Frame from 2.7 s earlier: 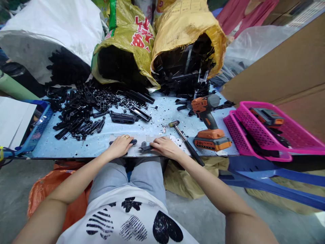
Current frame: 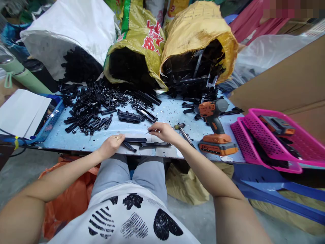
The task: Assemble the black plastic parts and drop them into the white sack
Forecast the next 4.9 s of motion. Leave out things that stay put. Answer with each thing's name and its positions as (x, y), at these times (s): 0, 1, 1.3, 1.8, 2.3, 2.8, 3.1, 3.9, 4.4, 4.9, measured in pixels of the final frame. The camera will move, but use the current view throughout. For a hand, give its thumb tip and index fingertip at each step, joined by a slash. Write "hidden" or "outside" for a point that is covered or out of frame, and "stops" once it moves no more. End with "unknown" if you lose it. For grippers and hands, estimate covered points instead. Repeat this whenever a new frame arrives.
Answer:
black plastic hinged arm: (134, 141) (133, 139) (130, 143) (132, 137) (132, 152) (134, 187) (141, 179) (129, 120) stops
long black plastic strip: (155, 145) (154, 143) (154, 146) (159, 138) (151, 155) (156, 190) (159, 184) hidden hidden hidden
black plastic slotted bar: hidden hidden hidden hidden hidden hidden hidden (149, 116) (138, 139) (138, 138)
thin black plastic link: hidden hidden hidden hidden hidden hidden hidden hidden (104, 127) (121, 136)
left hand: (120, 139)/(126, 138) (140, 139)/(135, 137) (137, 135)/(132, 140) (136, 131)/(129, 134) (136, 145)/(131, 146) (131, 174)/(136, 180) (132, 178)/(148, 163) (113, 122)/(109, 121) (111, 129)/(105, 128) (119, 134)/(123, 136)
right hand: (150, 132)/(148, 131) (149, 145)/(157, 141) (148, 149)/(155, 145) (139, 142)/(141, 132) (151, 156)/(157, 155) (158, 181)/(156, 187) (141, 165)/(136, 152) (147, 120)/(147, 113) (139, 144)/(137, 133) (136, 141)/(134, 133)

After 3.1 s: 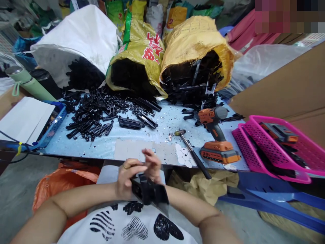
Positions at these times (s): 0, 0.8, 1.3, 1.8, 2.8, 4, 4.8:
black plastic hinged arm: (141, 188) (129, 126) stops
black plastic slotted bar: hidden (149, 123) (138, 146) (138, 145) (144, 142) (127, 148) (127, 147)
thin black plastic link: hidden hidden (104, 133) (121, 143) (133, 141) hidden hidden
long black plastic strip: hidden hidden hidden hidden hidden (169, 115) (147, 158)
left hand: (130, 188)/(147, 172) (113, 128)/(109, 127) (111, 135)/(106, 135) (119, 141)/(123, 142) (134, 142)/(138, 136) (134, 141)/(134, 131) (140, 162)/(139, 146)
right hand: (140, 173)/(135, 159) (147, 126)/(146, 120) (138, 150)/(137, 140) (136, 148)/(134, 140) (140, 143)/(137, 131) (170, 119)/(169, 115) (148, 161)/(151, 157)

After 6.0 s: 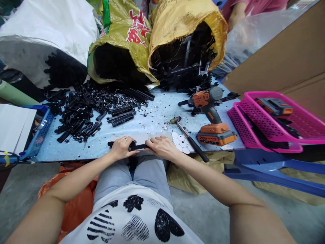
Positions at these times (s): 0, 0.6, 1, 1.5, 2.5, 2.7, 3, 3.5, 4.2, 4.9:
black plastic slotted bar: (122, 144) (131, 141) (131, 141) (131, 141) (130, 141) (130, 141) (130, 141) (129, 141) (132, 142) (131, 193)
thin black plastic link: hidden (125, 149) (125, 149) (125, 149) (124, 149) (124, 149) (125, 149) hidden hidden (126, 199)
long black plastic strip: (145, 146) (153, 144) (153, 144) (153, 144) (153, 144) (153, 144) (154, 142) (153, 142) (151, 144) (158, 197)
left hand: (139, 152)/(134, 143) (142, 118)/(144, 117) (115, 137)/(114, 135) (119, 139)/(118, 135) (118, 143)/(118, 137) (117, 143)/(119, 138) (118, 144)/(119, 137) (139, 150)/(140, 138) (136, 149)/(135, 137) (119, 190)/(129, 184)
right hand: (145, 148)/(149, 144) (149, 107)/(148, 105) (150, 111)/(147, 108) (145, 110)/(144, 107) (145, 114)/(145, 113) (145, 128)/(143, 127) (144, 140)/(142, 141) (142, 143)/(138, 144) (147, 148)/(152, 140) (160, 195)/(150, 183)

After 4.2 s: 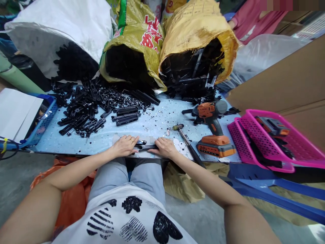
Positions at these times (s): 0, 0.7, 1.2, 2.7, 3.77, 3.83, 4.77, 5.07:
black plastic slotted bar: (134, 142) (136, 194) (128, 136) (120, 122) stops
long black plastic strip: (151, 147) (157, 200) (135, 139) hidden hidden hidden hidden hidden
black plastic slotted bar: hidden hidden hidden (143, 139) (139, 137) (138, 136) (135, 143) (135, 143)
thin black plastic link: hidden hidden hidden (128, 136) (133, 137) (132, 137) (127, 149) (127, 149)
left hand: (138, 150)/(138, 138) (127, 189)/(133, 184) (135, 145)/(136, 135) (132, 138)/(133, 134) (134, 137)/(138, 128) (132, 136)/(136, 127) (122, 146)/(123, 139) (124, 145)/(125, 138)
right hand: (149, 150)/(154, 143) (166, 198)/(154, 185) (140, 110)/(140, 105) (140, 134)/(138, 125) (135, 141)/(137, 127) (135, 140)/(136, 126) unknown

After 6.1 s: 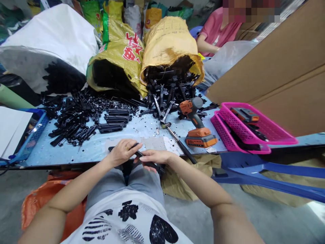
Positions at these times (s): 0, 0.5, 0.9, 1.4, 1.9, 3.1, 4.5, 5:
long black plastic strip: (146, 160) (145, 151) (142, 151) (144, 147) (143, 144) (146, 147) (146, 147) (144, 148)
left hand: (131, 151)/(137, 142) (128, 144)/(129, 143) (134, 151)/(133, 142) (133, 154)/(130, 141) (132, 151)/(129, 143) (105, 138)/(109, 139) (130, 154)/(128, 144) (131, 152)/(128, 144)
right hand: (145, 154)/(138, 162) (143, 155)/(145, 151) (138, 154)/(141, 150) (137, 150)/(138, 149) (136, 149)/(139, 146) (137, 115)/(136, 113) (139, 152)/(136, 143) (140, 152)/(144, 146)

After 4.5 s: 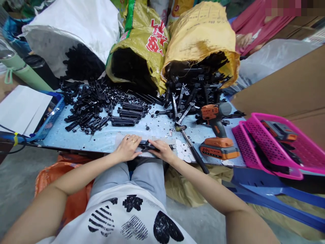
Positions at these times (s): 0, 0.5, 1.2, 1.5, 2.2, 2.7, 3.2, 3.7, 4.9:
black plastic slotted bar: (136, 143) (137, 142) (139, 194) (126, 142) (124, 127) stops
long black plastic strip: (157, 147) (155, 147) (154, 204) (136, 144) hidden hidden hidden hidden hidden
black plastic slotted bar: hidden hidden hidden hidden (147, 99) (145, 143) (142, 148) (138, 141) (135, 139)
thin black plastic link: hidden hidden hidden hidden hidden (121, 141) (117, 140) (123, 139) (129, 138)
left hand: (140, 151)/(140, 141) (142, 149)/(139, 141) (125, 187)/(141, 178) (136, 156)/(135, 139) (103, 118)/(103, 118) (124, 144)/(124, 140) (120, 142)/(121, 135) (125, 140)/(126, 132) (130, 136)/(135, 131)
right hand: (150, 151)/(147, 141) (150, 151)/(155, 145) (130, 172)/(126, 168) (134, 122)/(134, 117) (148, 98)/(150, 103) (147, 147)/(144, 140) (143, 150)/(142, 140) (133, 137)/(130, 128) (131, 144)/(134, 130)

